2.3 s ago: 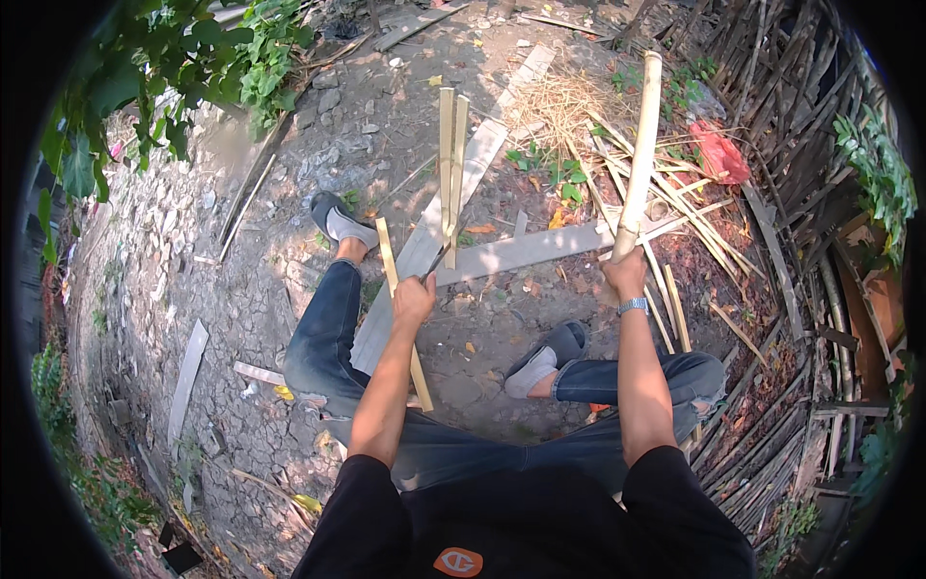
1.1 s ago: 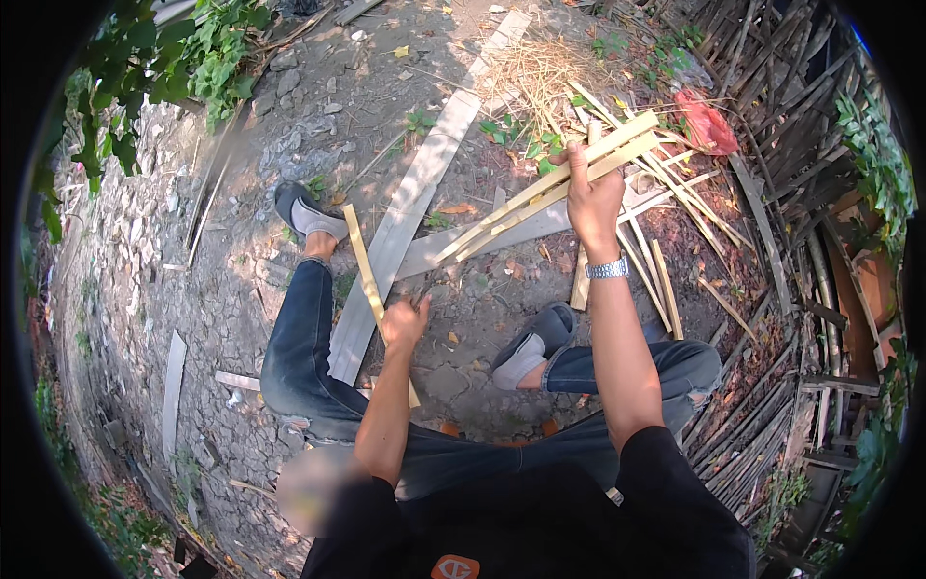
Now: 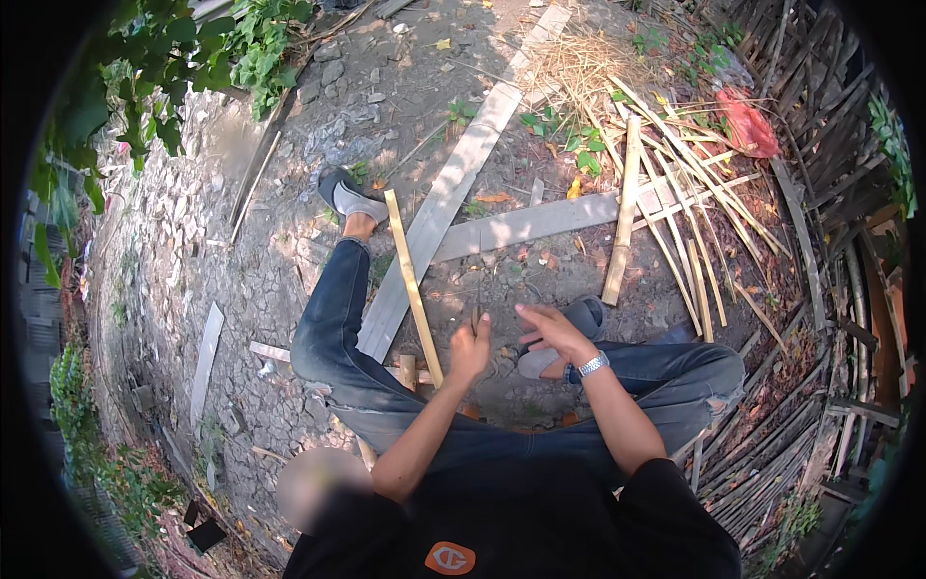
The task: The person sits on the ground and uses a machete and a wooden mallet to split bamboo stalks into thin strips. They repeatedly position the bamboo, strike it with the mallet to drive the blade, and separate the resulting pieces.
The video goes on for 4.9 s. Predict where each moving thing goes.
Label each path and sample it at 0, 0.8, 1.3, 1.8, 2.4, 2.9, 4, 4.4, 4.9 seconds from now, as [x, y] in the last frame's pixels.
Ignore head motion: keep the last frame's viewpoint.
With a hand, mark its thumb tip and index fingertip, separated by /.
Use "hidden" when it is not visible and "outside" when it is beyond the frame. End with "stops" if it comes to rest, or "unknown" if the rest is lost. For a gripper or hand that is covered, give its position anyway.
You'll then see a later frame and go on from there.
machete with wooden handle: [476, 311] [546, 290] [585, 214] [589, 176] [513, 190] [625, 227] [482, 155] [460, 148] [477, 156]
narrow split bamboo slat: [412, 289] [412, 289] [499, 232] [571, 218] [476, 165] [442, 166] [472, 172] [469, 157] [497, 167]
left hand: [486, 317]/[479, 328] [433, 321]/[419, 319] [493, 305]/[491, 297] [392, 228]/[403, 237] [494, 205]/[488, 196] [459, 180]/[454, 174] [475, 195]/[472, 188] [464, 190]/[455, 178] [439, 325]/[452, 264]
right hand: [529, 304]/[529, 309] [552, 345]/[548, 345] [542, 268]/[557, 266] [558, 255]/[577, 246] [508, 257]/[514, 252] [588, 304]/[596, 280] [506, 288]/[519, 202] [464, 289]/[477, 204] [443, 276]/[472, 193]

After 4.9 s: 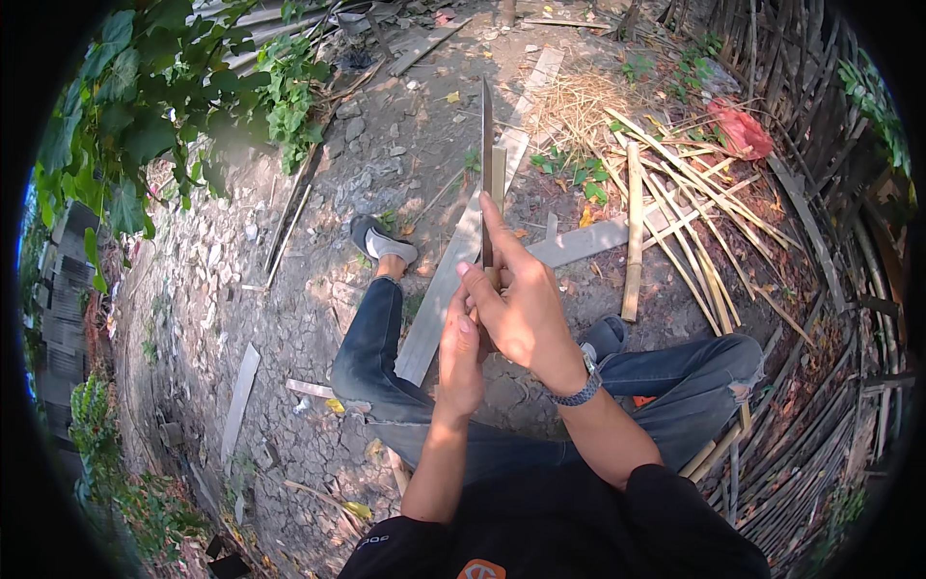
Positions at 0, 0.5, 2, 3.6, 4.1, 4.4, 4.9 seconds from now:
machete with wooden handle: [486, 181] [470, 209] [456, 216] [425, 195] [457, 199] [436, 210] [450, 217]
thick wooden mallet stick: [634, 232] [634, 232] [595, 12] [773, 70] [579, 222] [762, 13] [575, 207]
narrow split bamboo slat: [498, 181] [488, 205] [473, 213] [448, 191] [474, 177] [447, 189] [455, 190]
left hand: [466, 316]/[475, 275] [480, 306]/[482, 293] [476, 307]/[475, 295] [417, 242]/[404, 246] [444, 233]/[427, 237] [429, 250]/[415, 255] [436, 257]/[420, 260]
right hand: [467, 274]/[485, 211] [558, 226]/[559, 205] [563, 85]/[582, 49] [704, 55]/[712, 35] [606, 226]/[612, 211] unknown

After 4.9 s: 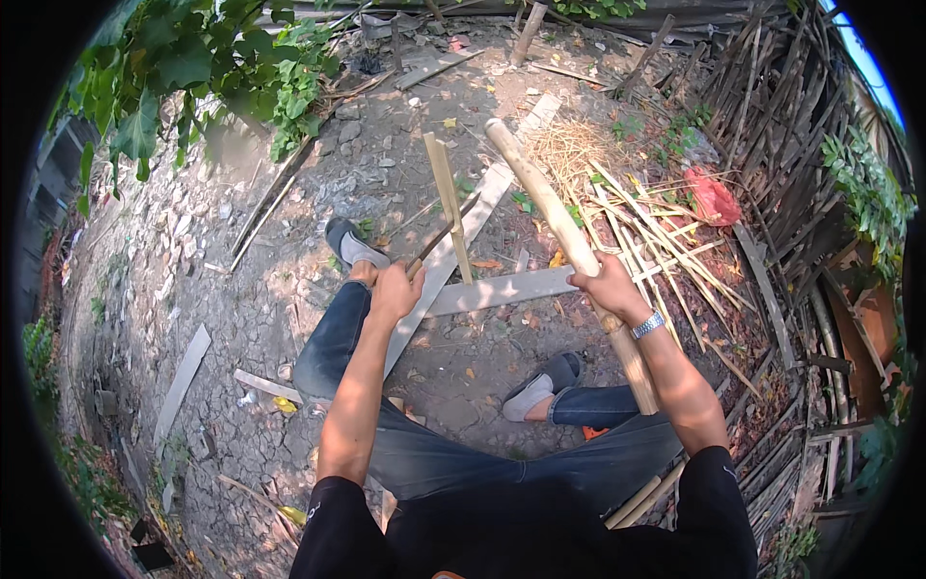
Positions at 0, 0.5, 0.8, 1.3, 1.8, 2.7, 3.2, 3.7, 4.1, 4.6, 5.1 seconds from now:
machete with wooden handle: [441, 234] [443, 238] [434, 247] [459, 251] [449, 257] [455, 277] [459, 294] [459, 301] [457, 302] [454, 321] [466, 360]
thick wooden mallet stick: [574, 243] [699, 205] [584, 191] [565, 293] [694, 176] [540, 269] [591, 186] [628, 172] [541, 293] [620, 304] [597, 292]
narrow split bamboo slat: [451, 210] [456, 212] [444, 205] [479, 203] [456, 202] [470, 199] [464, 200] [462, 214] [535, 297] stops
left hand: [421, 270]/[403, 271] [430, 272]/[413, 278] [427, 275]/[412, 272] [449, 274]/[435, 276] [442, 285]/[428, 289] [456, 296]/[444, 302] [464, 309]/[453, 315] [461, 326]/[450, 332] [452, 328]/[440, 333] [444, 352]/[434, 368] [453, 391]/[447, 403]
right hand: [578, 268]/[586, 255] [676, 202]/[687, 184] [592, 236]/[599, 220] [571, 307]/[576, 287] [649, 162]/[660, 157] [572, 298]/[571, 285] [588, 254]/[594, 246] [585, 233]/[594, 220] [575, 331]/[577, 319] [621, 347]/[633, 338] [531, 310]/[530, 315]

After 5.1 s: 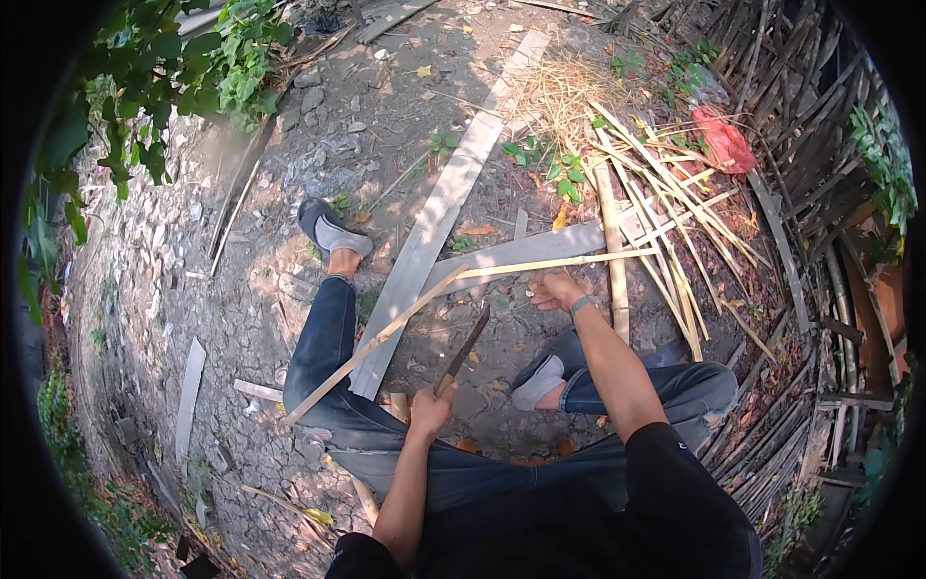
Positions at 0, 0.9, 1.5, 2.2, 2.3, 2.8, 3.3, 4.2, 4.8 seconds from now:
machete with wooden handle: [466, 349] [476, 372] [474, 389] [477, 377] [476, 371] [476, 365] [552, 331] [374, 346] [420, 340]
narrow split bamboo slat: [535, 265] [505, 234] [540, 154] [390, 326] [397, 291] [670, 226] [649, 264] hidden hidden
wide half-round bamboo piece: hidden hidden hidden hidden hidden hidden [725, 433] [680, 351] [681, 330]
left hand: [455, 386]/[451, 397] [473, 397]/[461, 407] [478, 403]/[466, 411] [474, 400]/[460, 402] [472, 402]/[459, 402] [465, 396]/[450, 396] [544, 410]/[535, 402] [405, 416]/[403, 408] [435, 409]/[435, 402]
right hand: [533, 279]/[532, 283] [498, 232]/[516, 245] [519, 185]/[524, 183] [444, 319]/[449, 300] [450, 295]/[455, 274] [690, 229]/[717, 206] [554, 408]/[548, 391] [683, 390]/[696, 388] [689, 396]/[708, 396]

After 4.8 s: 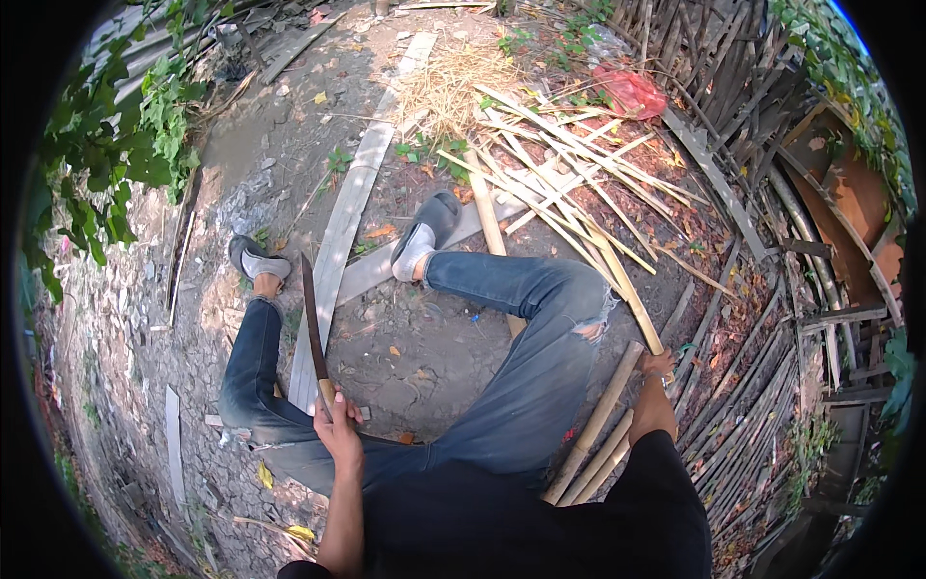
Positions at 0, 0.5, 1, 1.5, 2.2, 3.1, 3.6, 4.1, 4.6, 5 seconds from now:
machete with wooden handle: [314, 330] [325, 330] [333, 335] [347, 321] [246, 366] [275, 333] [269, 272] [279, 260] [277, 256] [282, 248]
wide half-round bamboo piece: [625, 287] [637, 295] [629, 296] [701, 293] [433, 252] [389, 263] [323, 218] [319, 215] [314, 216] [319, 210]
left hand: [336, 392]/[339, 387] [342, 392]/[346, 385] [352, 395]/[353, 389] [360, 387]/[361, 379] [292, 407]/[291, 395] [306, 401]/[308, 387] [289, 373]/[287, 350] [303, 339]/[292, 315] [304, 336]/[290, 311] [307, 331]/[291, 306]
right hand: [645, 352]/[668, 348] [658, 366]/[668, 360] [651, 372]/[665, 367] [754, 346]/[767, 334] [530, 235]/[524, 189] [372, 252]/[390, 243] [313, 211]/[329, 203] stops

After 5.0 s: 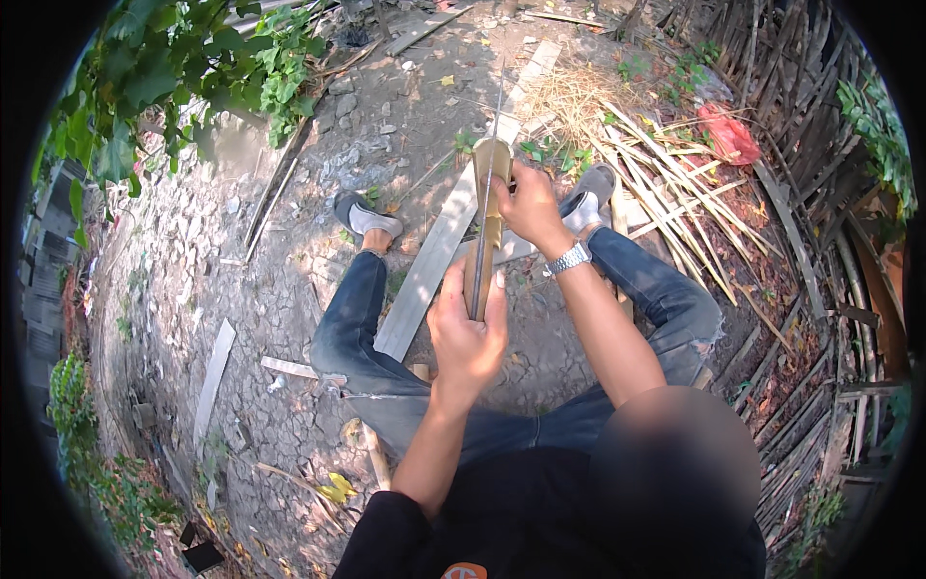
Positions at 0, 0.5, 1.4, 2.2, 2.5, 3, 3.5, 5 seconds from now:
machete with wooden handle: [486, 195] [489, 198] [481, 211] [476, 186] [461, 177] [454, 186] [430, 181] [453, 153]
thick wooden mallet stick: [619, 213] [619, 213] [619, 213] [619, 213] [619, 213] [615, 239] [609, 238] hidden
wide half-round bamboo piece: [493, 177] [494, 178] [485, 185] [483, 186] [485, 186] [493, 198] [475, 193] [468, 185]
left hand: [495, 278]/[475, 253] [499, 276]/[478, 252] [494, 279]/[480, 256] [484, 274]/[475, 258] [470, 272]/[462, 257] [464, 297]/[459, 280] [437, 293]/[437, 280] [455, 231]/[451, 222]
right hand: [489, 179]/[494, 176] [492, 180]/[496, 175] [484, 184]/[486, 179] [510, 211]/[525, 157] [739, 249]/[747, 234] [602, 308]/[626, 297] [622, 322]/[625, 316] [846, 250]/[843, 197]

